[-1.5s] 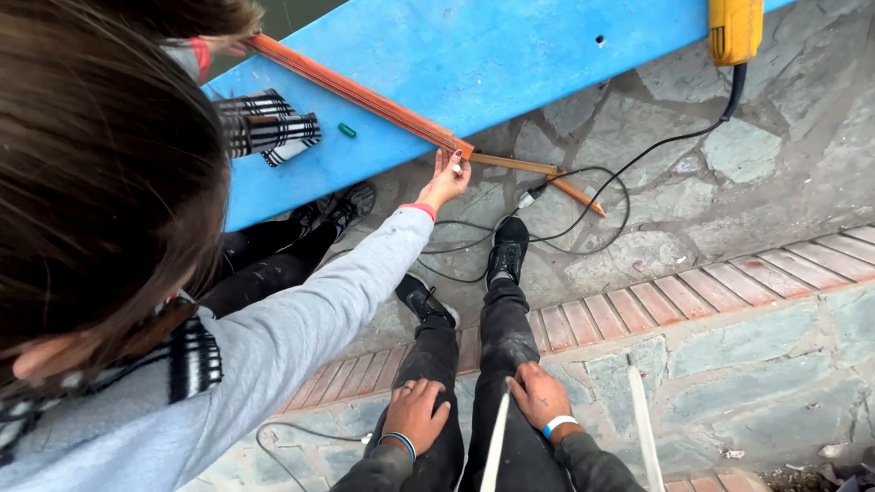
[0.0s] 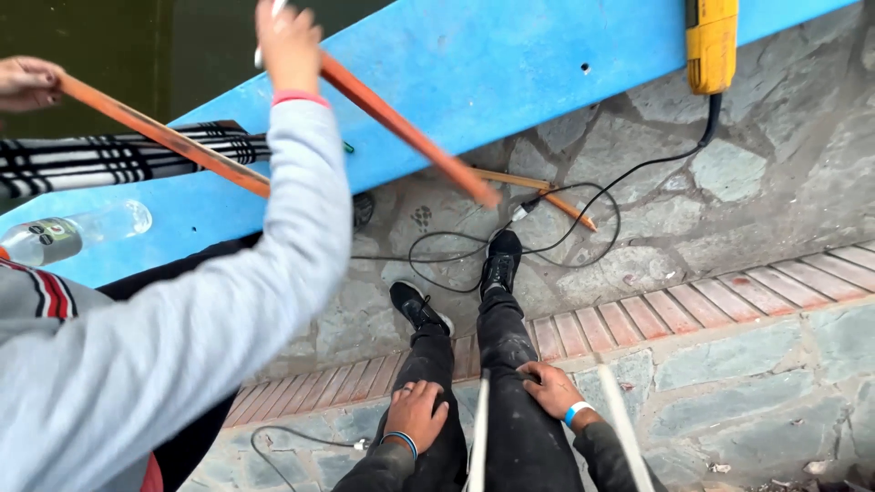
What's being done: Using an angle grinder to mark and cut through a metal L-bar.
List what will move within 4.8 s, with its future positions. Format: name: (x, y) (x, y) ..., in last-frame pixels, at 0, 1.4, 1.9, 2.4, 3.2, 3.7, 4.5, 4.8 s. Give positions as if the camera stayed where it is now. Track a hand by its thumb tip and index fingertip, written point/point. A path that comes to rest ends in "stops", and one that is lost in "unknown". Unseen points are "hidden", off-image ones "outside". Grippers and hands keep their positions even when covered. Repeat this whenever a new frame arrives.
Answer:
left hand: (444, 406)/(438, 395) (419, 415)/(415, 400) (421, 418)/(415, 404) (421, 416)/(417, 401) (421, 417)/(417, 400) stops
right hand: (529, 386)/(520, 374) (536, 380)/(546, 376) (536, 380)/(538, 376) (538, 367)/(549, 375) (541, 380)/(548, 381) (529, 388)/(535, 377) (538, 371)/(545, 385) (533, 389)/(537, 378)

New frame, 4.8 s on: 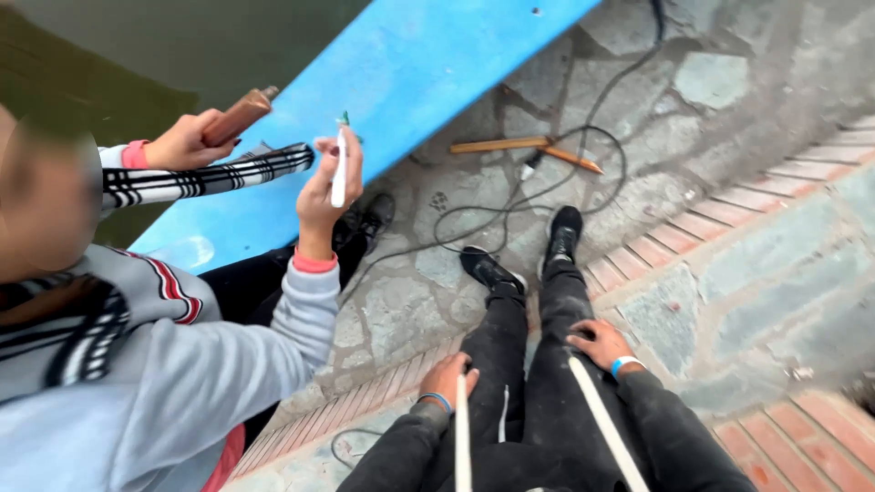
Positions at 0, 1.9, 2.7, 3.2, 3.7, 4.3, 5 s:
reddish-brown L-profile bars: (235, 119) (235, 119) (235, 119) (235, 119) (235, 119) (200, 175) (216, 168)
white marker with green tip: (339, 164) (339, 164) (339, 164) (339, 164) (339, 164) (339, 164) (330, 267)

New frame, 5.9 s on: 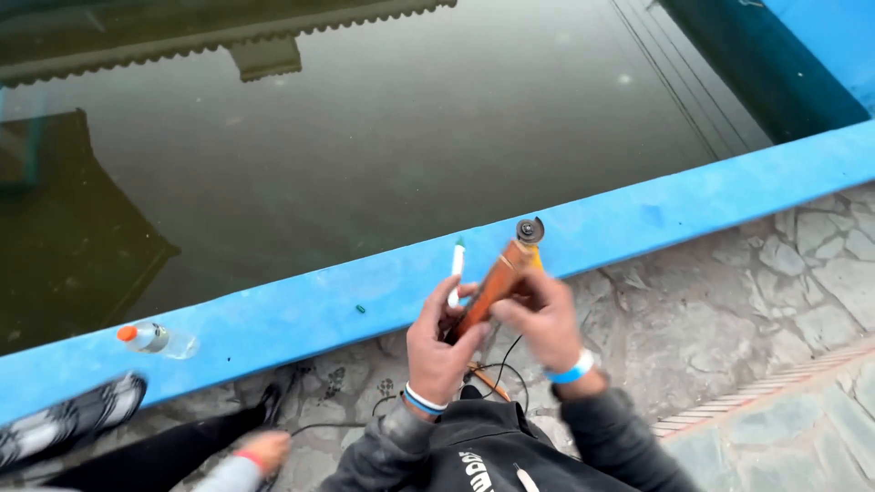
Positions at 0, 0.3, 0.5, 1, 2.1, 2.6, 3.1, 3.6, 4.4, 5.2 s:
reddish-brown L-profile bars: (491, 290) (494, 269) (495, 285) (379, 310) (283, 294) (299, 279) (310, 267) (312, 277) (324, 290) (430, 319)
white marker with green tip: (457, 272) (431, 258) (382, 299) (324, 309) (252, 341) (266, 329) (270, 317) (271, 312) (269, 315) (221, 387)
left hand: (493, 329)/(458, 278) (478, 311)/(430, 261) (398, 322)/(379, 293) (387, 334)/(338, 313) (317, 353)/(286, 337) (327, 344)/(296, 324) (332, 339)/(313, 316) (339, 334)/(315, 306) (352, 334)/(321, 307) (254, 408)/(227, 391)
right hand: (492, 298)/(494, 279) (498, 271)/(488, 263) (495, 267)/(501, 252) (368, 283)/(376, 263) (313, 230)/(275, 262) (329, 225)/(291, 270) (324, 215)/(290, 175) (297, 251)/(272, 196) (277, 262)/(283, 220) (338, 316)/(304, 270)

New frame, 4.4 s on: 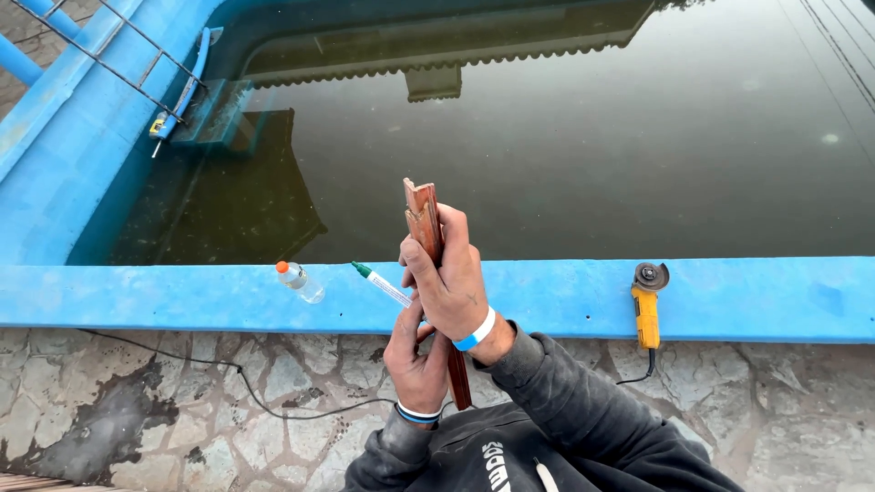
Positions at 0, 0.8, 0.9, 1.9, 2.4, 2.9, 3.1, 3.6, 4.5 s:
reddish-brown L-profile bars: (437, 280) (525, 340) (551, 367) (591, 398) (596, 401) (594, 401) (595, 401) stops
white marker with green tip: (387, 287) (338, 333) (339, 371) (444, 339) (434, 354) (452, 347) stops
left hand: (449, 327)/(430, 294) (356, 360)/(341, 338) (343, 388)/(339, 367) (461, 331)/(455, 318) (457, 336)/(451, 327) (470, 337)/(463, 326) (471, 333)/(464, 322) (471, 331)/(464, 324) (476, 337)/(469, 331)
right hand: (407, 244)/(421, 209) (443, 308)/(426, 258) (459, 323)/(439, 274) (491, 359)/(474, 302) stops

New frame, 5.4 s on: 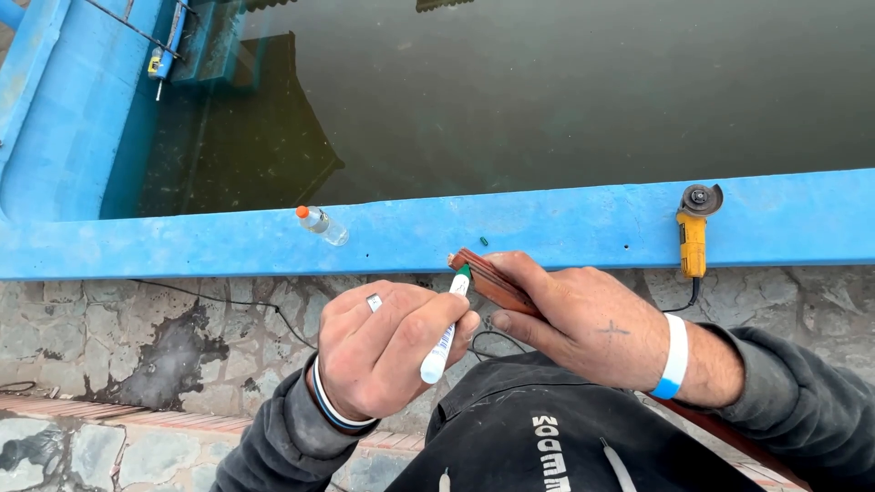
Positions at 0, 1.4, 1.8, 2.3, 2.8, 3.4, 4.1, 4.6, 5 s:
reddish-brown L-profile bars: (619, 369) (592, 432) (594, 437) (594, 437) (593, 437) (586, 434) (586, 437) stops
white marker with green tip: (446, 325) (443, 327) (450, 323) (446, 316) (446, 314) (399, 339) (441, 336) (435, 323) (441, 326)
left hand: (472, 306)/(459, 301) (474, 341)/(465, 335) (476, 340)/(469, 334) (477, 333)/(467, 328) (474, 325)/(466, 321) (461, 343)/(454, 337) (474, 336)/(467, 327) (473, 327)/(467, 315) (473, 330)/(469, 320)
right hand: (497, 320)/(484, 269) (509, 383)/(490, 342) (509, 383)/(491, 348) (509, 381)/(490, 342) (509, 383)/(492, 344) (513, 379)/(496, 339) (512, 383)/(498, 340) stops

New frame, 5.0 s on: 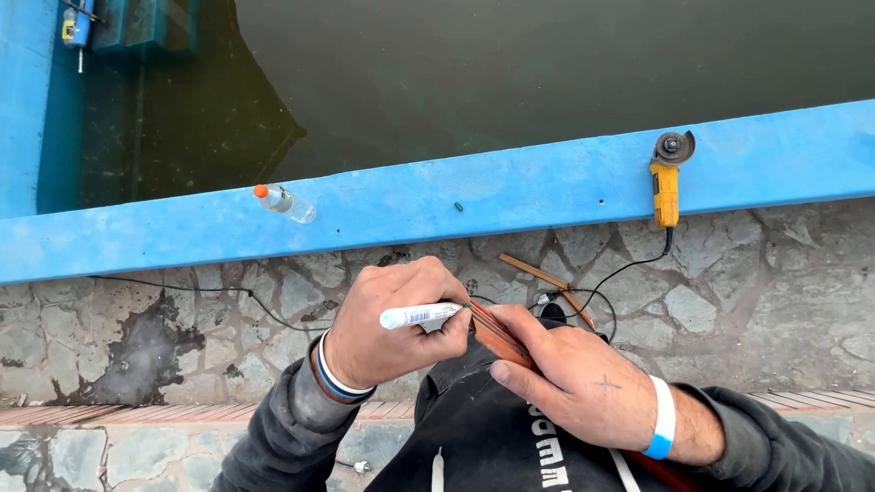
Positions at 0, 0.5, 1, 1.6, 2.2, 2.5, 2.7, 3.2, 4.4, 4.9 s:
reddish-brown L-profile bars: (585, 414) (586, 414) (587, 416) (601, 410) (589, 396) (588, 392) (588, 394) (597, 389) (592, 397) (521, 324)
white marker with green tip: (425, 314) (421, 306) (426, 315) (391, 316) (440, 359) (443, 355) (447, 360) (425, 373) (403, 377) (482, 363)
left hand: (460, 314)/(455, 305) (460, 307)/(452, 298) (461, 311)/(456, 303) (446, 310)/(437, 283) (488, 332)/(473, 318) (489, 329)/(474, 313) (492, 329)/(476, 313) (468, 334)/(456, 323) (447, 338)/(436, 325) (515, 351)/(521, 317)
right hand: (503, 367)/(488, 318) (505, 365)/(487, 315) (504, 367)/(489, 320) (517, 356)/(492, 315) (534, 328)/(495, 302) (536, 326)/(495, 301) (537, 324)/(494, 302) (550, 322)/(504, 294) (544, 342)/(506, 306) (527, 353)/(518, 288)

